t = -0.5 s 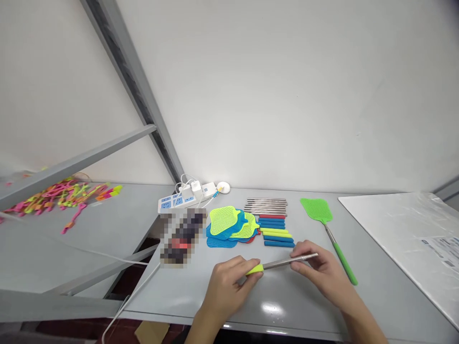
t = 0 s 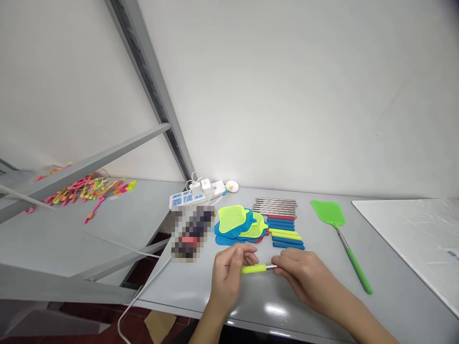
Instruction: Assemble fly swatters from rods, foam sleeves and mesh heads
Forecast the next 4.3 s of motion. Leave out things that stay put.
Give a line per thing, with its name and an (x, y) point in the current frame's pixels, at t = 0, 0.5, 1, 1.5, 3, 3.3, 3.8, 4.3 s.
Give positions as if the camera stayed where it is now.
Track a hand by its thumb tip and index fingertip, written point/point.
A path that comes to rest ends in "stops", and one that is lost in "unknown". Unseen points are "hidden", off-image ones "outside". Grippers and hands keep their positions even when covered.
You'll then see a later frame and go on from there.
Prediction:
yellow foam sleeve: (248, 269) (237, 274) (228, 278) (221, 281) hidden (259, 250) (262, 255) (255, 263)
telescopic metal rod: (273, 267) (262, 251) (224, 240) (216, 242) (278, 225) (279, 227) (281, 230) (281, 231)
yellow mesh swatter head: (232, 218) (232, 218) (231, 217) (233, 230) (312, 201) (311, 203) (307, 204) (307, 205)
left hand: (241, 247)/(258, 252) (261, 257)/(264, 270) (226, 247)/(233, 255) (217, 249)/(225, 256) (276, 230)/(275, 243) (277, 232)/(277, 245) (279, 232)/(280, 247) (281, 234)/(278, 248)
right hand: (279, 267)/(272, 272) (268, 250)/(261, 247) (240, 231)/(237, 217) (233, 245)/(228, 230) (320, 205)/(314, 211) (318, 204)/(313, 208) (296, 210)/(301, 225) (293, 214)/(298, 228)

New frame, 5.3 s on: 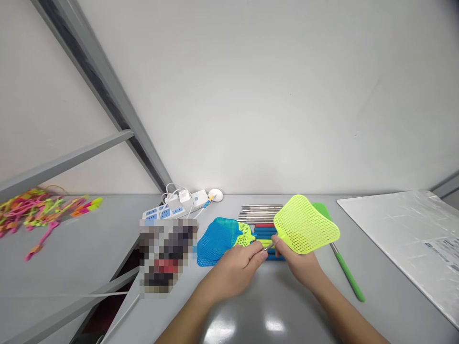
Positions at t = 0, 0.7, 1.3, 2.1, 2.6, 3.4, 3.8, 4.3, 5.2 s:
yellow foam sleeve: hidden (186, 319) (204, 315) (223, 294) (159, 300) (171, 297) (155, 291) (172, 295) (192, 296)
telescopic metal rod: (268, 247) (288, 281) (291, 288) (298, 276) (289, 273) (324, 272) (322, 267) (334, 264) (337, 271)
yellow mesh swatter head: (306, 225) (384, 264) (384, 274) (382, 262) (423, 264) outside outside hidden hidden
left hand: (267, 250)/(267, 267) (259, 296)/(263, 299) (272, 294)/(262, 314) (261, 287)/(273, 308) (202, 274)/(206, 308) (213, 272)/(211, 306) (193, 267)/(191, 299) (205, 271)/(213, 301) (209, 273)/(223, 298)
right hand: (272, 237)/(278, 252) (332, 263)/(307, 257) (331, 275)/(305, 254) (310, 267)/(295, 279) (351, 253)/(339, 261) (309, 268)/(298, 270) (337, 256)/(327, 260) (346, 252)/(341, 261) (306, 267)/(296, 278)

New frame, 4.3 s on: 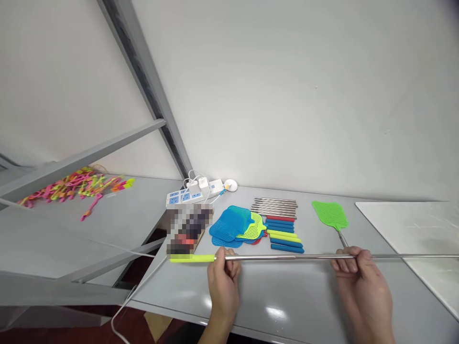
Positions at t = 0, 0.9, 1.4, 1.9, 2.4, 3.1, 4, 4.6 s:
yellow foam sleeve: (192, 259) (206, 264) (166, 255) (187, 251) (245, 262) (362, 293) (363, 271) (353, 274)
telescopic metal rod: (344, 256) (345, 262) (286, 253) (276, 247) (281, 253) (350, 248) (342, 237) (335, 236)
yellow mesh swatter head: hidden hidden (427, 253) (389, 250) (329, 245) (354, 208) (334, 209) (326, 209)
left hand: (220, 246)/(226, 271) (223, 248)/(234, 270) (184, 242)/(190, 263) (203, 236)/(206, 255) (262, 241)/(270, 267) (352, 278)/(346, 292) (344, 251)/(340, 263) (340, 251)/(332, 259)
right hand: (359, 249)/(352, 256) (314, 255)/(303, 263) (389, 249)/(361, 236) (366, 241)/(347, 230) (309, 239)/(286, 230) (355, 233)/(344, 241) (355, 260)/(353, 258) (348, 261)/(344, 256)

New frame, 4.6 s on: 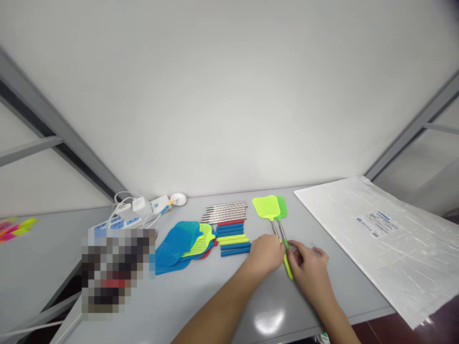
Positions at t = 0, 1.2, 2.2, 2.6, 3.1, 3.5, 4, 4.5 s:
blue foam sleeve: (235, 252) (239, 258) (213, 268) (220, 276) (219, 276) (221, 277) (226, 282) hidden
telescopic metal rod: hidden hidden (262, 267) (224, 260) (194, 275) (218, 257) (219, 255) (213, 268)
left hand: (281, 243)/(278, 252) (228, 269)/(224, 268) (220, 271)/(214, 272) (231, 285)/(219, 280) (227, 272)/(220, 278) (227, 277)/(227, 275) (228, 287)/(233, 282) unknown
right hand: (288, 250)/(287, 246) (206, 207)/(209, 211) (284, 248)/(285, 245) (258, 234)/(246, 242) (216, 235)/(207, 243) (215, 249)/(216, 270) (218, 248)/(216, 272) (202, 270)/(201, 287)

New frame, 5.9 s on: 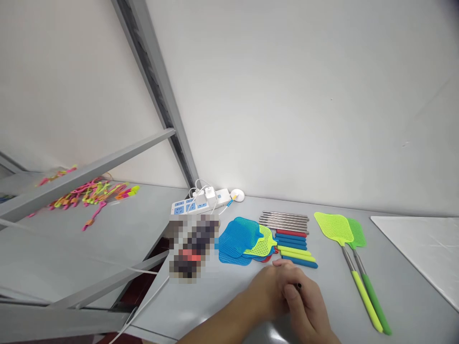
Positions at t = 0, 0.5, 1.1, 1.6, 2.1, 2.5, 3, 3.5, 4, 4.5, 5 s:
blue foam sleeve: hidden hidden (191, 325) hidden hidden hidden hidden hidden hidden outside outside
telescopic metal rod: (296, 286) (244, 261) (199, 279) (240, 335) outside outside outside outside outside outside outside
blue mesh swatter head: (242, 234) (242, 234) (235, 241) (282, 245) outside outside outside outside outside outside hidden
left hand: (300, 296)/(298, 295) (249, 266)/(254, 274) (194, 293)/(212, 302) unknown
right hand: (286, 285)/(280, 293) (258, 248)/(244, 236) (224, 260)/(227, 239) (299, 267)/(292, 262) outside outside unknown

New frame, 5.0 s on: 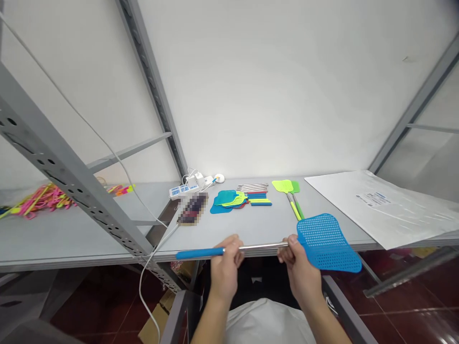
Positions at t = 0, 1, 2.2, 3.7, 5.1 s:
blue foam sleeve: (200, 253) (165, 248) (181, 216) (188, 230) (232, 238)
telescopic metal rod: (258, 247) (247, 240) (259, 226) (290, 234) (299, 239)
blue mesh swatter head: (328, 244) (343, 231) (358, 213) (374, 224) (353, 233)
left hand: (240, 240)/(233, 261) (233, 229)/(228, 252) (228, 216)/(229, 233) (207, 224)/(208, 242) (218, 225)/(223, 240)

